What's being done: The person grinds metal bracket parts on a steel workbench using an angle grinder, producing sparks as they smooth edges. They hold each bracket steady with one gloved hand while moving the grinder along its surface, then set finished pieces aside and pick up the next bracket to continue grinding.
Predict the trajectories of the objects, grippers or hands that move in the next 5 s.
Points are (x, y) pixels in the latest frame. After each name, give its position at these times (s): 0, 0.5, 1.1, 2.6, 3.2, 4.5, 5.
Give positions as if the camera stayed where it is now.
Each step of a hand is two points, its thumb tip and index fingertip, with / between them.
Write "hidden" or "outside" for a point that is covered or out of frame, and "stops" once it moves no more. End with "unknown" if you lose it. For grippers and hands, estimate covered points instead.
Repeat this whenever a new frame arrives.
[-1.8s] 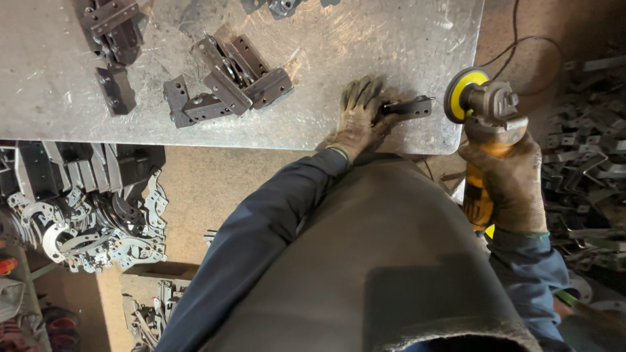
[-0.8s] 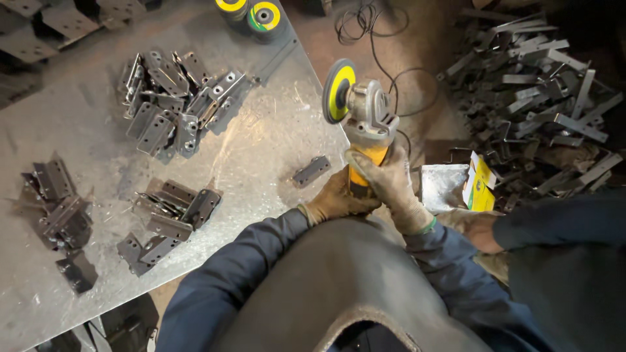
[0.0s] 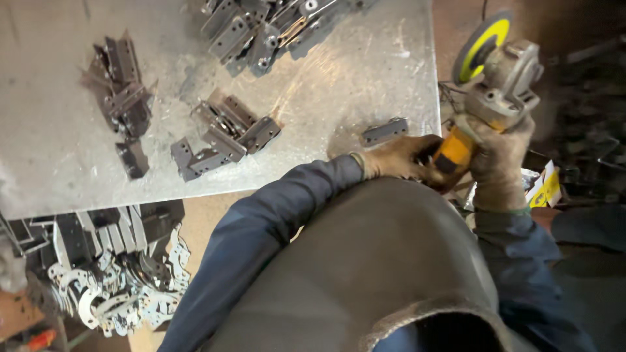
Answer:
yellow angle grinder: (486, 112) (453, 134) (444, 131) (427, 126) (436, 124) (438, 119) (423, 118)
left hand: (438, 180)/(446, 149) (377, 138)/(375, 125) (378, 144)/(379, 125) (371, 146)/(378, 125) (381, 138)/(378, 127) stops
right hand: (473, 123)/(486, 90) (426, 146)/(445, 121) (423, 152)/(453, 122) (412, 151)/(439, 115) (417, 147)/(451, 107) (418, 144)/(452, 103) (405, 140)/(427, 105)

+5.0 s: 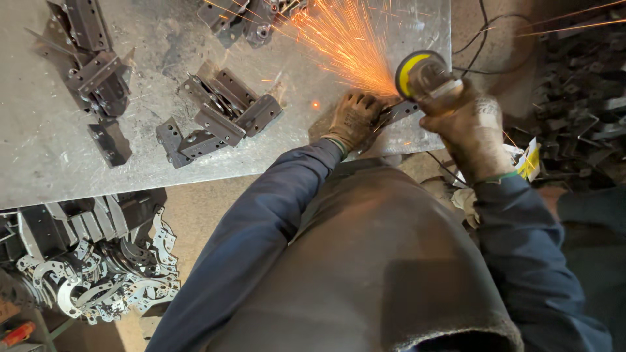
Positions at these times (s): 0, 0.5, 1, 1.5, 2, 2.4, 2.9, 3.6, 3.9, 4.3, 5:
yellow angle grinder: (440, 98) (441, 100) (480, 101) (501, 105) (479, 104) (448, 92) (438, 88) (433, 86) (450, 80) (433, 83) (432, 85)
dark metal bracket with holes: (398, 111) (397, 112) (386, 98) (390, 97) (382, 93) (382, 91) (380, 96) (380, 97) (383, 89) (381, 95) (378, 98)
left hand: (384, 121)/(383, 104) (384, 118)/(383, 103) (381, 117)/(377, 88) (374, 90)/(389, 74) (377, 112)/(377, 87) (377, 112)/(378, 91) (375, 115)/(378, 96) (375, 112)/(377, 94) (375, 113)/(377, 90) (374, 116)/(377, 92) (374, 115)/(373, 97)
right hand: (420, 122)/(444, 83) (422, 127)/(452, 84) (452, 117)/(478, 85) (472, 118)/(493, 90) (451, 123)/(472, 88) (427, 119)/(449, 84) (424, 118)/(449, 69) (422, 115)/(438, 75) (432, 112)/(457, 69) (420, 114)/(443, 73) (417, 115)/(438, 74)

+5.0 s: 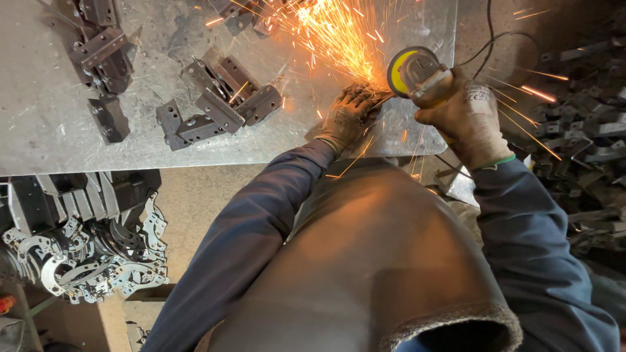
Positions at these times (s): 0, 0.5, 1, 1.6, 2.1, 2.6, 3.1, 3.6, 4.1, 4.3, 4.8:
yellow angle grinder: (432, 90) (434, 86) (470, 100) (450, 112) (449, 110) (493, 118) (527, 118) (544, 113) (523, 117) (517, 124) (502, 135)
left hand: (374, 116)/(374, 99) (373, 114)/(378, 95) (371, 116)/(382, 92) (374, 120)/(384, 93) (373, 119)/(386, 93) (367, 111)/(369, 90) (364, 108)/(358, 90) (361, 112)/(368, 93) (371, 113)/(367, 98) (369, 107)/(362, 90) (374, 113)/(363, 99)
right hand: (415, 118)/(439, 80) (418, 114)/(442, 77) (445, 125)/(484, 87) (435, 140)/(460, 97) (438, 139)/(461, 103) (471, 126)/(487, 103) (506, 118)/(513, 96) (531, 111)/(536, 98) (511, 128)/(514, 105) (502, 131)/(506, 106) (480, 140)/(493, 112)

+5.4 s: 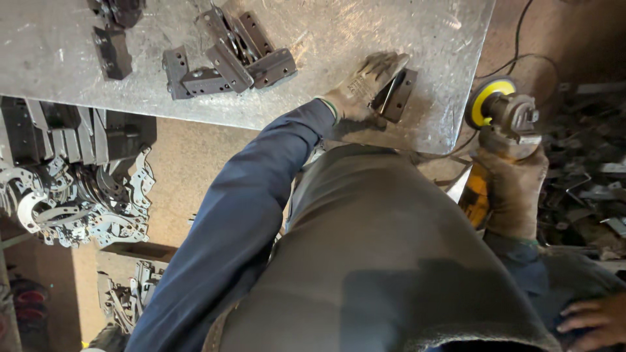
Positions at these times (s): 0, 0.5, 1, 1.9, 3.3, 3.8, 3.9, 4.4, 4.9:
yellow angle grinder: (504, 145) (499, 137) (454, 126) (469, 121) (508, 148) (496, 141) (498, 140) (506, 141) (505, 132)
dark metal bracket with holes: (395, 94) (402, 96) (404, 97) (405, 98) (433, 98) stops
left hand: (384, 130)/(405, 55) (401, 129)/(401, 59) (406, 133)/(397, 65) (405, 129)/(398, 69) (414, 110)/(434, 93) (408, 115)/(431, 95) (407, 115)/(428, 99) (412, 111)/(430, 96) (407, 118)/(426, 97)
right hand: (478, 150)/(502, 122) (469, 144)/(490, 119) (433, 145)/(467, 109) (441, 135)/(481, 106) (482, 154)/(499, 129) (473, 150)/(494, 127) (476, 148)/(492, 125) (488, 150)/(498, 128) (478, 146)/(495, 118)

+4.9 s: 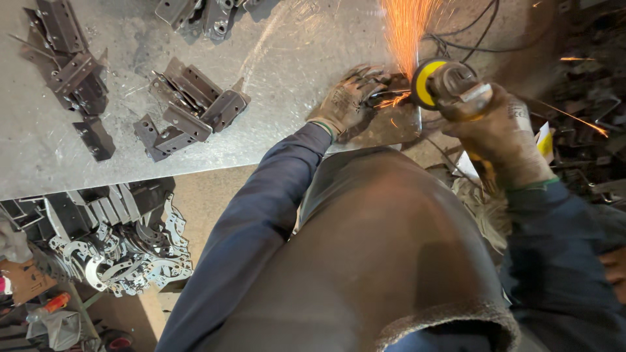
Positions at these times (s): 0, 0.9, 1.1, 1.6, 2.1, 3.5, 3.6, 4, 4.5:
yellow angle grinder: (464, 104) (464, 104) (458, 102) (479, 115) (472, 112) (459, 120) (461, 120) (465, 117) (461, 121)
left hand: (372, 112)/(383, 86) (371, 107)/(386, 83) (370, 101)/(385, 82) (379, 104)/(393, 81) (382, 101)/(393, 84) (383, 111)/(393, 84) (381, 107)/(393, 82) (380, 105)/(391, 86) (378, 111)/(388, 81)
right hand: (439, 126)/(452, 91) (442, 129)/(449, 92) (440, 126)/(450, 89) (460, 131)/(465, 113) (452, 132)/(455, 108) (455, 137)/(444, 129) (456, 136)/(444, 127) (469, 131)/(450, 128) (460, 142)/(449, 129)

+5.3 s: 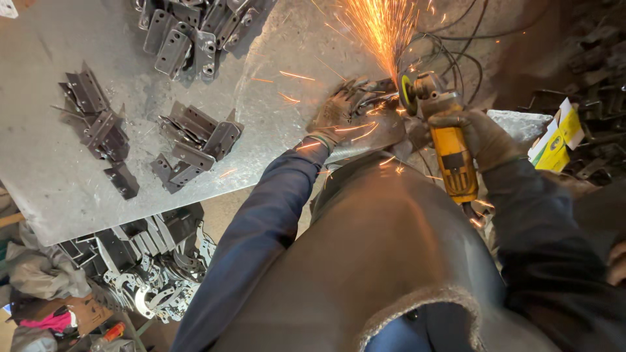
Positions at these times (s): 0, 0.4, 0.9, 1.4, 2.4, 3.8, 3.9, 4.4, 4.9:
yellow angle grinder: (443, 113) (449, 112) (451, 97) (442, 93) (457, 103) (442, 111) stops
right hand: (441, 124)/(430, 126) (445, 129)/(433, 121) (428, 119)/(431, 83) (431, 127)/(444, 88) (439, 123)/(441, 98) (442, 125)/(429, 119) (438, 122)/(427, 125) (440, 126)/(426, 124) (447, 126)/(432, 120)

